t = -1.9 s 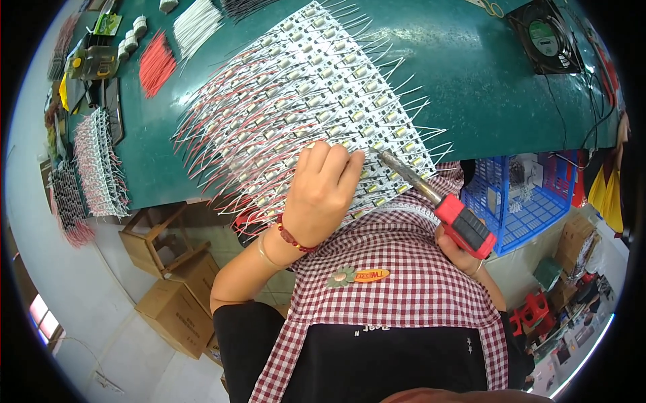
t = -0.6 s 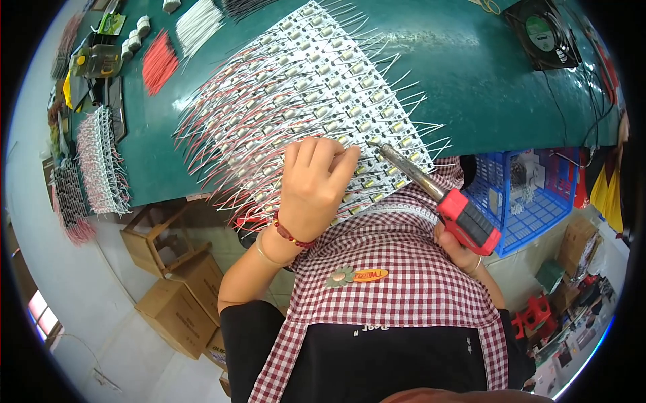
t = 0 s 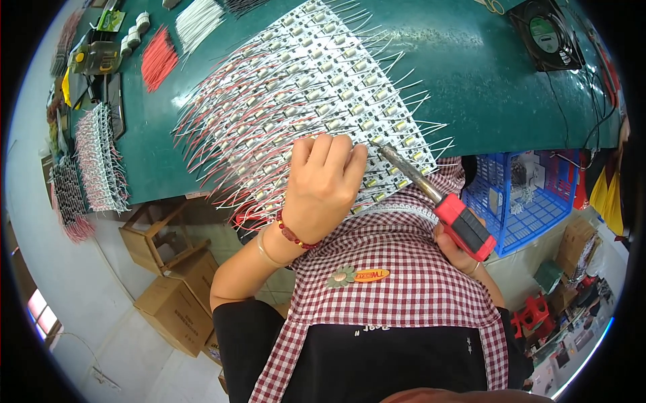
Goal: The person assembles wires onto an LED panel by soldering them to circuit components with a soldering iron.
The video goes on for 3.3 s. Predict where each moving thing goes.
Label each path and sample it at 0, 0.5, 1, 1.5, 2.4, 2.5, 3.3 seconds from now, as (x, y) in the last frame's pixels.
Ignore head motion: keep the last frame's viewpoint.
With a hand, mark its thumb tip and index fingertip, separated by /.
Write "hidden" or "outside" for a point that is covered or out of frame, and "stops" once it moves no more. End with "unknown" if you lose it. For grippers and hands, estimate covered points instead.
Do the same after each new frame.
red soldering gun: (456, 217) (463, 215) (468, 215) (456, 220) (468, 223) (468, 224) (456, 233)
left hand: (346, 164)/(361, 146) (345, 164)/(360, 147) (346, 174)/(364, 157) (351, 169)/(366, 156) (317, 183)/(327, 161) (313, 183)/(322, 160) (357, 186)/(369, 170)
right hand: (432, 240)/(437, 223) (435, 240)/(438, 232) (438, 242)/(441, 236) (433, 242)/(438, 231) (438, 244)/(441, 239) stops

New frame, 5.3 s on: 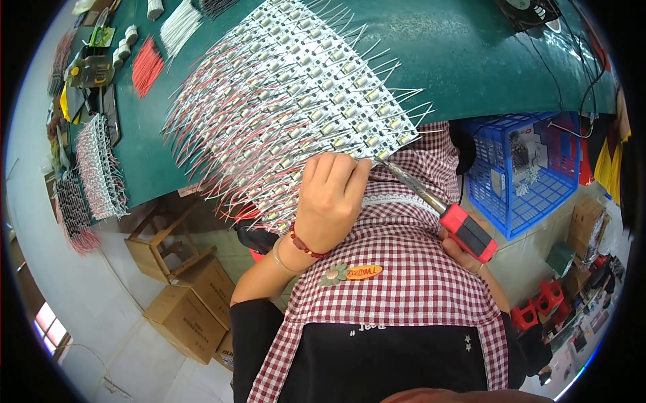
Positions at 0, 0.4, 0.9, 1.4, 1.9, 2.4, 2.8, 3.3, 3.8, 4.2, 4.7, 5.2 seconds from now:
red soldering gun: (461, 226) (474, 226) (518, 170) (524, 124) (510, 91) (525, 90) (533, 94) (540, 79) (537, 8) outside outside outside
small bunch of red wires: hidden hidden hidden hidden hidden (142, 75) (116, 81) (144, 83) (166, 45) (327, 68) (346, 72) (249, 53)
right hand: (440, 244)/(445, 229) (445, 248)/(449, 240) (502, 197)/(491, 166) (514, 150)/(496, 127) (501, 124)/(480, 100) (513, 120)/(493, 94) (521, 121)/(503, 95) (530, 109)/(507, 82) (518, 57)/(490, 17) (337, 60)/(353, 31) (358, 74)/(368, 54) (418, 2)/outside

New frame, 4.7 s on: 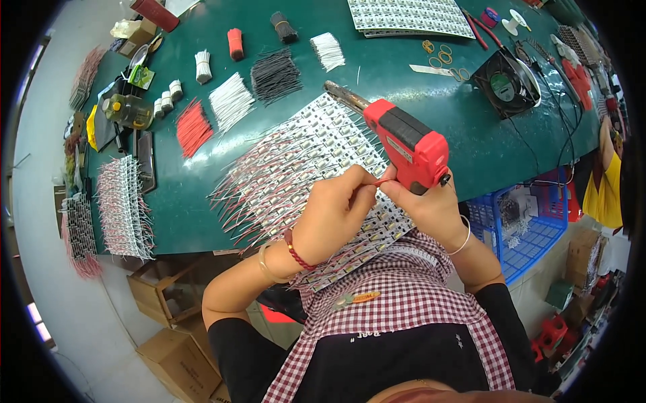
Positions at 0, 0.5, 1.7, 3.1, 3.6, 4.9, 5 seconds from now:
red soldering gun: (400, 133) (430, 110) (382, 132) (398, 128) (404, 131) (401, 146) (408, 147)
small bunch of red wires: (376, 183) (308, 157) (300, 127) (299, 128) (293, 126) (306, 137) (304, 136)
left hand: (369, 188)/(368, 189) (305, 162)/(308, 157) (289, 133)/(294, 124) (291, 133)/(291, 129) (286, 135)/(288, 123) (294, 144)/(300, 135) (292, 144)/(298, 134)
right hand: (383, 186)/(389, 172) (423, 145)/(412, 129) (375, 167)/(380, 158) (390, 161)/(389, 146) (394, 167)/(398, 161) (394, 180)/(392, 175) (392, 187)/(396, 171)

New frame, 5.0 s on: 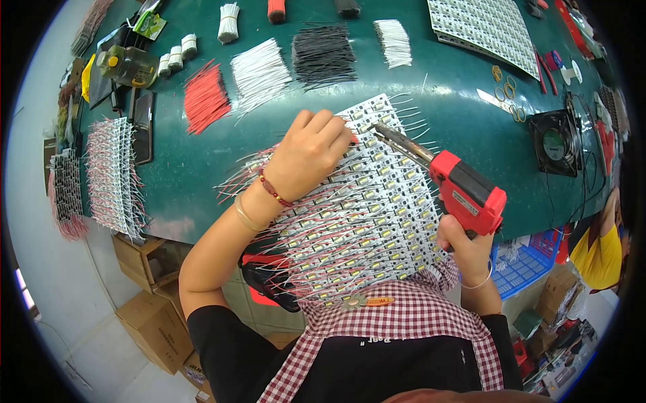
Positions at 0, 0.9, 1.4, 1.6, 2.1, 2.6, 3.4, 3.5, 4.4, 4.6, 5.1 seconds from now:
red soldering gun: (460, 184) (450, 196) (454, 197) (447, 197) (457, 198) (461, 210) (459, 213) (459, 213) (456, 212) (469, 217) (456, 227)
small bunch of red wires: (353, 139) (361, 153) (362, 153) (362, 153) (362, 153) (367, 165) (367, 165) (368, 166) (368, 165) (361, 162) (372, 178)
left hand: (337, 144)/(347, 134) (346, 160)/(358, 149) (347, 160)/(358, 150) (347, 159)/(358, 149) (346, 159)/(357, 148) (351, 172)/(363, 160) (353, 173)/(364, 161) (353, 175)/(365, 161) (358, 171)/(355, 167) (341, 168)/(353, 156) (353, 185)/(366, 173)
right hand: (436, 220)/(442, 203) (430, 232)/(435, 216) (432, 234)/(438, 216) (428, 231)/(434, 215) (436, 233)/(442, 213) (439, 245)/(445, 227) (434, 249)/(441, 231) (434, 249)/(442, 230) (433, 248)/(440, 230) (442, 249)/(451, 231) (439, 253)/(441, 235)

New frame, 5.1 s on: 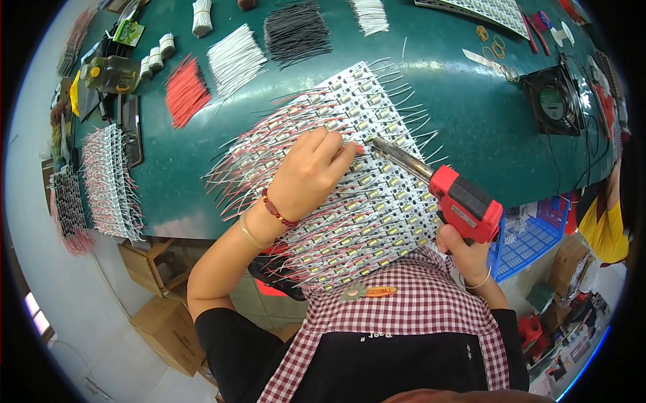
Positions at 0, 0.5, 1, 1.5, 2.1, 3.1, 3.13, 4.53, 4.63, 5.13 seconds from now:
red soldering gun: (457, 197) (453, 202) (459, 200) (455, 203) (454, 200) (521, 196) (534, 197) (463, 214) (462, 215) (462, 219)
small bunch of red wires: (358, 150) (360, 150) (361, 150) (361, 150) (362, 150) (363, 149) (364, 147) (372, 164) stops
left hand: (340, 159)/(352, 145) (345, 161)/(356, 146) (344, 160)/(357, 147) (344, 159)/(357, 149) (345, 158)/(357, 148) (348, 157)/(359, 147) (349, 157)/(360, 147) (349, 174)/(369, 162) (350, 174)/(368, 161) (355, 175)/(369, 165)
right hand: (441, 227)/(442, 207) (432, 235)/(435, 217) (435, 235)/(439, 218) (434, 237)/(438, 219) (434, 235)/(438, 214) (496, 226)/(490, 198) (513, 227)/(505, 198) (444, 244)/(447, 224) stops

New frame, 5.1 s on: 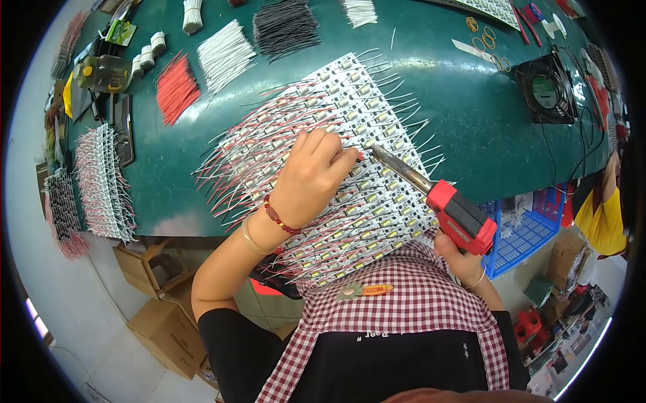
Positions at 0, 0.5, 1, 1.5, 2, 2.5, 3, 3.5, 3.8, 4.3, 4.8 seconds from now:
red soldering gun: (454, 210) (454, 208) (458, 208) (454, 207) (461, 207) (475, 215) (456, 221) (455, 228) (453, 226) (460, 224) (468, 228)
small bunch of red wires: (359, 156) (360, 155) (361, 154) (361, 155) (361, 156) (322, 155) (366, 167) (366, 166) (367, 165) (367, 165) (320, 164)
left hand: (340, 164)/(354, 153) (342, 164)/(355, 154) (342, 164)/(354, 153) (343, 164)/(352, 154) (345, 163)/(353, 153) (310, 167)/(322, 156) (343, 175)/(359, 164) (350, 176)/(359, 165) (349, 176)/(359, 166) (352, 175)/(359, 166) (307, 176)/(323, 167)
right hand: (435, 238)/(437, 220) (436, 237)/(437, 221) (436, 238)/(439, 217) (435, 238)/(438, 218) (440, 238)/(442, 214) (449, 244)/(452, 217) (436, 250)/(438, 229) (430, 255)/(432, 241) (429, 254)/(431, 238) (433, 253)/(435, 237) (440, 253)/(441, 240)

